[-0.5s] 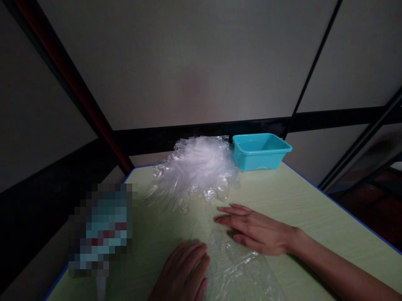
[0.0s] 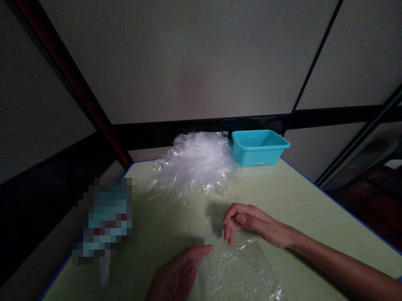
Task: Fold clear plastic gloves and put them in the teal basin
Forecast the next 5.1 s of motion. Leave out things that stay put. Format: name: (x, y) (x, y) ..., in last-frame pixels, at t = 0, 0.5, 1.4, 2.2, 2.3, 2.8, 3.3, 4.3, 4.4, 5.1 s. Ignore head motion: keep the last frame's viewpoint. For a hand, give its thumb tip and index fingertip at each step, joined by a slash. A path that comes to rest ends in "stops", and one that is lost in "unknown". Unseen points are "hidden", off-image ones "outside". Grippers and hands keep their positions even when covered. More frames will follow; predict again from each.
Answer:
clear plastic glove: (229, 253) (229, 253) (229, 253) (233, 276) (233, 274) (231, 268) (227, 229) (217, 224) (218, 224) (224, 228)
right hand: (237, 217)/(227, 228) (239, 231)/(238, 247) (236, 240)/(244, 264) outside outside (254, 247)/(253, 250) (244, 199)/(235, 192) (247, 216)/(233, 197) (244, 224)/(229, 203) (249, 295)/(233, 248)

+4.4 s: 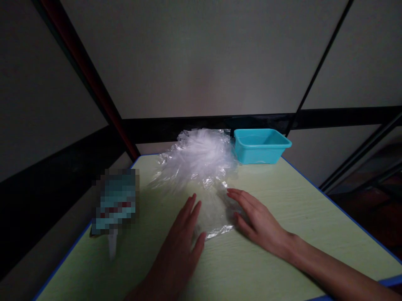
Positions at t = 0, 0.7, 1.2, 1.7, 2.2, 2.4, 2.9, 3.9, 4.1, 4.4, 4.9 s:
clear plastic glove: (214, 214) (219, 219) (219, 219) (217, 219) (224, 229) (223, 238) (212, 230) (219, 231) (219, 234) (216, 231) (213, 245)
left hand: (202, 231)/(203, 202) (220, 287)/(219, 232) (215, 279)/(220, 234) (205, 257)/(212, 231) (187, 235)/(193, 230) (178, 217)/(188, 230) (180, 205)/(178, 192) (193, 226)/(201, 220) (193, 225)/(200, 219) (185, 217)/(190, 208) (185, 219)/(189, 212)
right hand: (238, 216)/(225, 196) (238, 278)/(226, 236) (241, 282)/(229, 228) (248, 240)/(246, 247) (247, 215)/(246, 224) (244, 197)/(244, 203) (226, 202)/(230, 204) (237, 203)/(239, 204) (244, 211)/(244, 207) (248, 216)/(245, 209) (258, 251)/(254, 237)

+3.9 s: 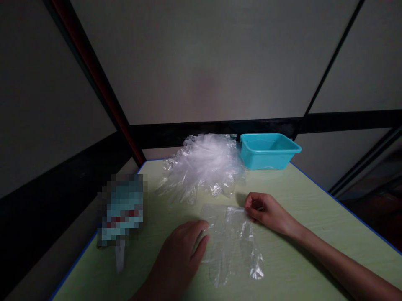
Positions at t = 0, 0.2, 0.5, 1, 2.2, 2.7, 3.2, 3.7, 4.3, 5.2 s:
clear plastic glove: (230, 242) (229, 245) (227, 243) (224, 257) (229, 257) (229, 257) (229, 257) (229, 257) (227, 256) (225, 255)
left hand: (202, 236)/(210, 230) (203, 235)/(209, 229) (194, 227)/(198, 217) (193, 229)/(197, 221) (231, 258)/(224, 219) (244, 265)/(221, 220) (220, 265)/(209, 224) (203, 264)/(210, 235) (201, 264)/(210, 245) (201, 264)/(209, 248)
right hand: (246, 212)/(250, 212) (255, 221)/(254, 216) (259, 226)/(256, 218) (273, 266)/(268, 250) (235, 232)/(223, 205) (231, 246)/(220, 214) unknown

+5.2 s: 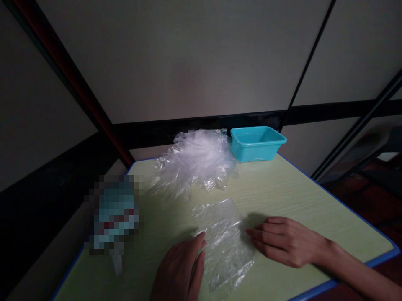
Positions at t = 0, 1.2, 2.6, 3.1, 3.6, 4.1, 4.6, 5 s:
clear plastic glove: (222, 243) (214, 219) stops
left hand: (201, 255)/(207, 239) (187, 240)/(186, 228) (191, 244)/(186, 225) (192, 244)/(185, 219) (193, 241)/(184, 212) (180, 239)/(179, 212) (189, 246)/(187, 224) (184, 247)/(183, 232)
right hand: (264, 251)/(253, 247) (232, 207)/(228, 192) (226, 232)/(217, 199) unknown

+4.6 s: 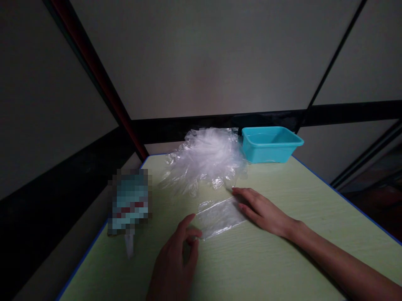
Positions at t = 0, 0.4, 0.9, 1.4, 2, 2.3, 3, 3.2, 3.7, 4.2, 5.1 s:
clear plastic glove: (219, 218) (218, 217) (216, 223) (216, 223) (216, 223) (216, 223) (216, 223) (216, 223) (216, 223) (216, 223) (215, 228)
left hand: (194, 240)/(194, 219) (190, 240)/(190, 226) (184, 230)/(184, 217) (239, 262)/(241, 224) (235, 262)/(244, 228) (236, 264)/(244, 228) (234, 267)/(245, 234) (235, 266)/(246, 233) (224, 265)/(231, 227) (187, 247)/(188, 222) (227, 271)/(243, 247)
right hand: (240, 205)/(232, 191) (239, 211)/(229, 196) (242, 210)/(233, 202) (254, 216)/(247, 224) (255, 221)/(243, 225) (254, 221)/(244, 225) (252, 221)/(239, 221) (252, 222)/(240, 223) (251, 221)/(242, 225) (253, 216)/(242, 221) (253, 235)/(246, 247)

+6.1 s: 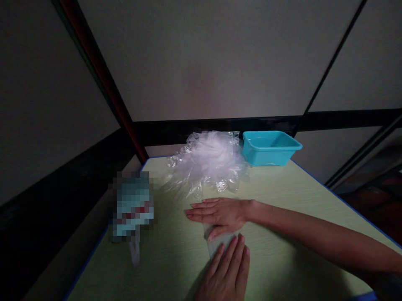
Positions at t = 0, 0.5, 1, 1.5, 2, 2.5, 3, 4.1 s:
left hand: (238, 274)/(250, 251) outside/(251, 250) (206, 271)/(219, 257) (207, 270)/(220, 258) (210, 276)/(217, 245) (210, 247)/(208, 224) (209, 241)/(191, 211) (212, 253)/(212, 222)
right hand: (208, 244)/(187, 220) (202, 217)/(187, 206) (244, 256)/(241, 245) (244, 259)/(253, 262) (245, 258)/(236, 259) (235, 218)/(238, 222) (228, 216)/(229, 210) (226, 285)/(214, 218)

